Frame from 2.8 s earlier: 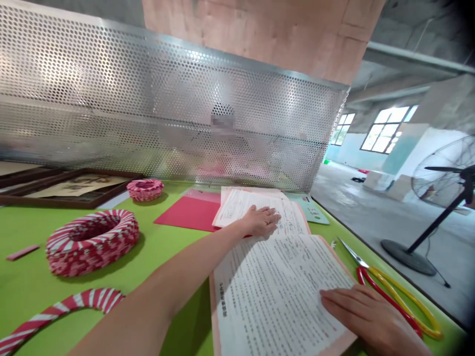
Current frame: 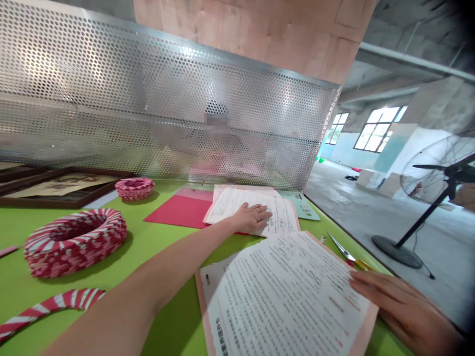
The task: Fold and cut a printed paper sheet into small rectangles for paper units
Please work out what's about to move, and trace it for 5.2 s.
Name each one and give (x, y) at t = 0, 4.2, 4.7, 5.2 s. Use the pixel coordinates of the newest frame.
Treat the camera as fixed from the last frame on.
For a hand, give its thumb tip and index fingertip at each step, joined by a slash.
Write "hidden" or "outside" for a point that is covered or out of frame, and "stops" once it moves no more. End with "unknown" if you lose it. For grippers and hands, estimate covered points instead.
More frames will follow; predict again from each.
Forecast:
printed paper sheet with pink border: (286, 295) (190, 259) (166, 300) (145, 327)
left hand: (268, 224)/(273, 214) (85, 282)/(143, 259) (130, 306)/(142, 295) (120, 309)/(134, 317)
right hand: (378, 305)/(352, 286) (185, 337)/(168, 311) unknown

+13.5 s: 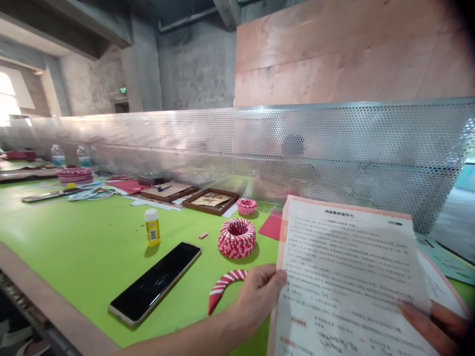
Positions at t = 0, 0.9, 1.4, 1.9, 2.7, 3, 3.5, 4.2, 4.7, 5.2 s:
printed paper sheet with pink border: (347, 287) (346, 293) (340, 304) (340, 309) outside outside outside (344, 323) (329, 314) (327, 311)
left hand: (295, 273)/(302, 290) (297, 282)/(307, 291) (294, 277)/(302, 280) (298, 281)/(304, 276) (298, 281)/(300, 278) (297, 284)/(302, 282) (300, 295)/(310, 298) (292, 270)/(312, 278) (299, 275)/(308, 289) (306, 284)/(315, 295)

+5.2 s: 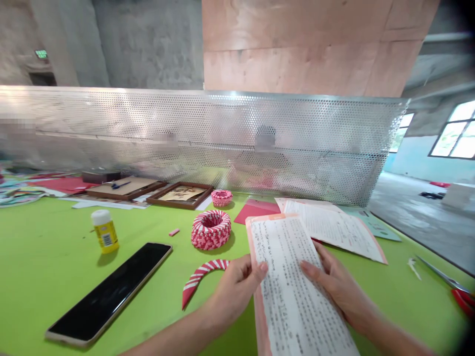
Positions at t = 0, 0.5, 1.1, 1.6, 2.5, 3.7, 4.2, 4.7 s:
printed paper sheet with pink border: (291, 282) (291, 290) (309, 325) (300, 328) (296, 334) (295, 336) (288, 334) (286, 335)
left hand: (273, 263)/(282, 270) (266, 259)/(276, 271) (281, 302)/(280, 325) (281, 282)/(274, 303) (278, 283)/(268, 299) (283, 292)/(266, 297) (275, 269)/(269, 276) (271, 267)/(266, 273)
right hand: (303, 259)/(299, 238) (305, 265)/(301, 237) (314, 257)/(297, 240) (289, 272)/(282, 232) (285, 270)/(281, 272) (283, 256)/(288, 280) (275, 269)/(275, 279) (273, 276)/(273, 283)

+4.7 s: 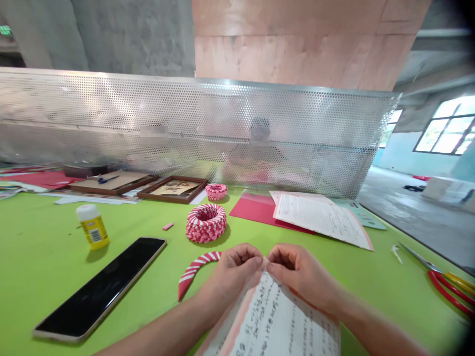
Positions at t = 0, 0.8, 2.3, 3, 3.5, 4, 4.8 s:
printed paper sheet with pink border: (281, 320) (272, 323) (274, 327) (276, 324) (283, 320) (308, 312) (276, 306)
left hand: (267, 258)/(262, 264) (260, 255)/(260, 267) (255, 251)/(252, 260) (254, 247)/(250, 257) (251, 245)/(247, 255) (248, 244)/(245, 253) (248, 246)/(243, 256)
right hand: (268, 267)/(269, 273) (267, 270)/(268, 276) (273, 269)/(264, 255) (376, 324)/(352, 293) unknown

